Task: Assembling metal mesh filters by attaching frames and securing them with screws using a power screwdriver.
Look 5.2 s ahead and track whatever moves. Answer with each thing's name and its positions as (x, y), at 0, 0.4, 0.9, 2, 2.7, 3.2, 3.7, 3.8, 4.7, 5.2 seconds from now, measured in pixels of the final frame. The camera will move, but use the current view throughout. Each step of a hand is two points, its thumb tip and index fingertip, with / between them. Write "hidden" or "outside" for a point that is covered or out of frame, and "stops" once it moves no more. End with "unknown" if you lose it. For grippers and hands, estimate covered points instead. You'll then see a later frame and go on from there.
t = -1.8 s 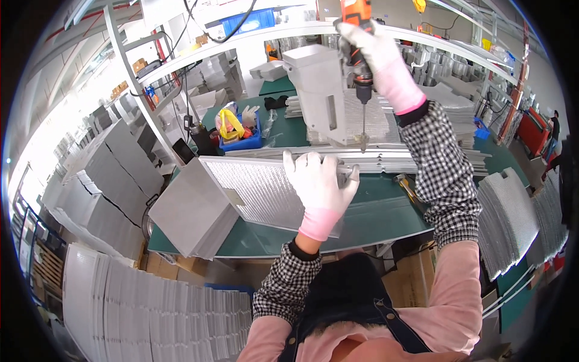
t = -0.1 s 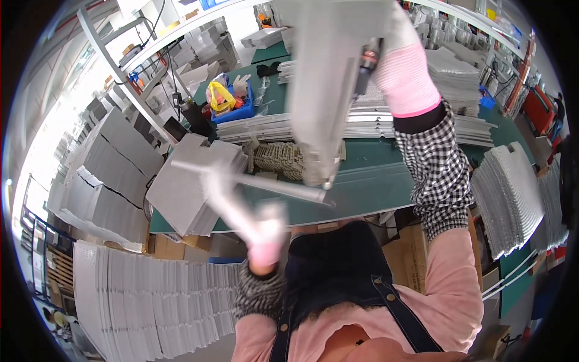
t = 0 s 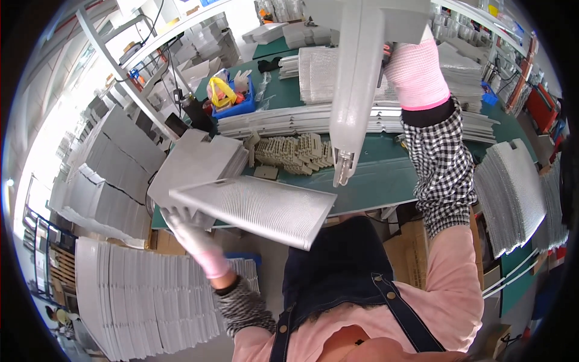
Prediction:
orange power screwdriver with grey screw feeder: (364, 54) (305, 100) (316, 139) (321, 123) (314, 141) (324, 137) (334, 34) stops
framed metal mesh filter: (262, 208) (271, 214) (338, 225) (344, 227) (345, 235) (344, 232) (280, 222) (280, 226) (289, 227) (289, 224)
left hand: (181, 212)/(172, 202) (191, 226)/(191, 215) (290, 204)/(282, 198) (336, 204)/(334, 191) (333, 213)/(331, 196) (333, 211)/(329, 194) (207, 225)/(210, 225) (207, 230)/(210, 230) (212, 240)/(211, 237) (213, 229)/(214, 229)
right hand: (386, 4)/outside outside (343, 50)/(323, 47) (326, 53)/(322, 69) (310, 107)/(301, 105) (325, 106)/(325, 101) (395, 80)/(389, 70) (387, 140)/(382, 137) (369, 191)/(374, 188) (381, 187)/(374, 188)

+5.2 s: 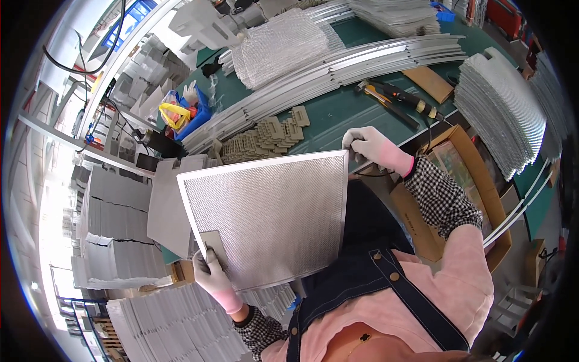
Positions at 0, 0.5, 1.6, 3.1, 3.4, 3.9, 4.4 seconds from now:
framed metal mesh filter: (271, 220) (266, 213) (338, 188) (334, 195) stops
left hand: (207, 249)/(208, 248) (200, 243)/(188, 238) (269, 166)/(263, 150) (278, 178)/(277, 153) (277, 179)/(277, 155) (280, 178)/(282, 152) (280, 178)/(282, 152)
right hand: (355, 147)/(349, 150) (332, 146)/(334, 150) (405, 84)/(404, 78) (285, 174)/(270, 167) (280, 175)/(265, 164) (289, 173)/(276, 165) (290, 173)/(276, 165)

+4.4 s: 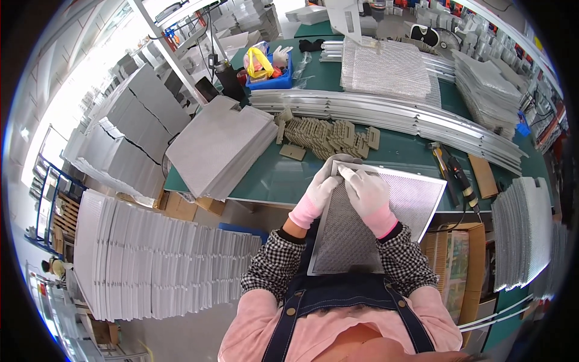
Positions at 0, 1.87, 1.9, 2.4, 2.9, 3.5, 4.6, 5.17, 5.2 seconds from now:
framed metal mesh filter: (371, 222) (329, 179) (326, 176) (355, 181) (256, 142) (62, 233) (82, 233) stops
left hand: (339, 180)/(351, 159) (205, 188)/(204, 161) (190, 207)/(196, 176) (313, 291)/(287, 255) (263, 231)/(250, 217) (54, 284)/(56, 281) (266, 132)/(254, 107) (243, 120)/(241, 106) (239, 123)/(238, 108)
right hand: (347, 180)/(341, 167) (394, 152)/(378, 153) (395, 153)/(378, 152) (378, 155)/(371, 142) (330, 164)/(320, 155) (324, 173)/(312, 181) (417, 139)/(407, 143) (427, 83)/(440, 77) (427, 77)/(437, 72)

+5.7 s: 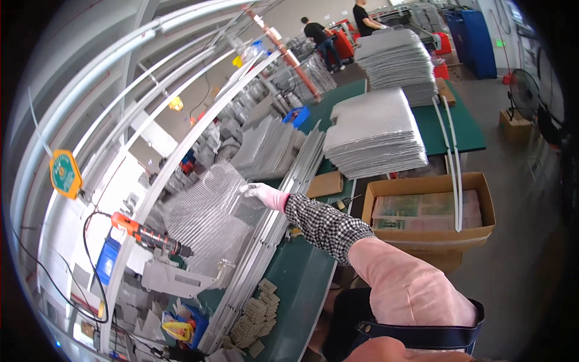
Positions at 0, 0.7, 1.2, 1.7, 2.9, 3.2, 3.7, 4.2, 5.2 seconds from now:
coarse notched mesh sheet: (206, 217) (205, 177) (238, 165) (243, 246) (323, 330) (320, 328) (305, 319) (303, 328) (310, 325)
silver notched mesh sheet: (371, 118) (371, 118) (371, 118) (371, 118) (371, 118) (371, 118) (371, 118) (351, 129) (324, 71)
right hand: (242, 195)/(236, 191) (282, 165)/(272, 160) (295, 156)/(280, 153) (292, 196)/(280, 181) (358, 283)/(351, 285) (356, 283)/(350, 284) (346, 143)/(343, 139) (380, 116)/(378, 100) (354, 70)/(339, 64)

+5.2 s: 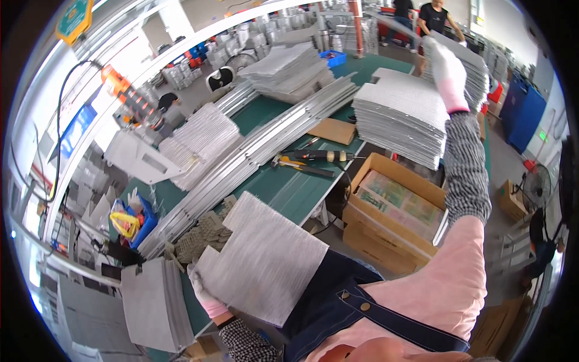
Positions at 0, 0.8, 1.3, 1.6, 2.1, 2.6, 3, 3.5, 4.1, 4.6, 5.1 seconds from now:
silver notched mesh sheet: (412, 34) (277, 263) (271, 266) (261, 262) (254, 256) (284, 281) (280, 277) (276, 273) (281, 268) stops
beige plastic filter handle: (234, 202) (234, 202) (234, 202) (234, 202) (234, 202) (234, 202) (243, 195) (235, 227) (245, 237) (242, 235) (234, 247)
left hand: (194, 274)/(191, 263) (210, 270)/(207, 259) (195, 277)/(204, 261) (196, 272)/(198, 262) (186, 290)/(181, 272) (236, 314)/(237, 307) (230, 302)/(229, 297) (224, 279)/(222, 273) (223, 260)/(200, 249) (247, 249)/(238, 248) (238, 252)/(230, 253)
right hand: (437, 54)/(428, 39) (299, 224)/(293, 221) (300, 223)/(291, 221) (300, 214)/(293, 203) (314, 233)/(309, 228) (279, 203)/(274, 199) (254, 196)/(250, 189) (244, 221)/(248, 220) (250, 228)/(250, 228) (251, 225)/(253, 226) (238, 239)/(234, 235)

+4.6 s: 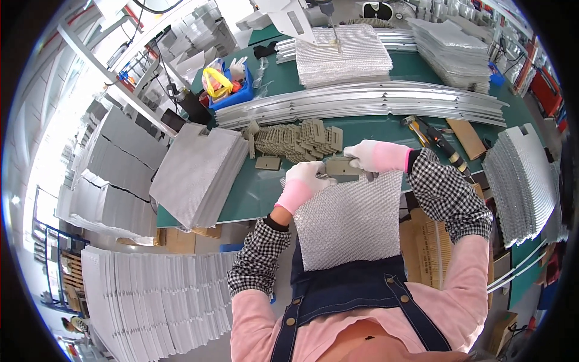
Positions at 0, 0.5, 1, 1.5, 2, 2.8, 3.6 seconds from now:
silver notched mesh sheet: (349, 222) (345, 222) (351, 217) (349, 225) (347, 223) (353, 213) (350, 210)
beige plastic filter handle: (342, 167) (328, 171) (346, 167) (348, 174) (345, 177) (348, 169) (346, 169)
long aluminium frame strip: hidden hidden hidden hidden hidden (380, 109) (374, 83)
left hand: (333, 181)/(323, 173) (321, 177)/(312, 172) (318, 169)/(321, 159) (344, 187)/(342, 176) (326, 191)/(321, 174) (292, 175)/(291, 166) (300, 168)/(304, 160)
right hand: (355, 163)/(355, 164) (328, 164)/(325, 158) (362, 169)/(349, 158) (359, 184)/(360, 175) (364, 180)/(364, 173) (413, 100)/(414, 101) (479, 86)/(475, 72)

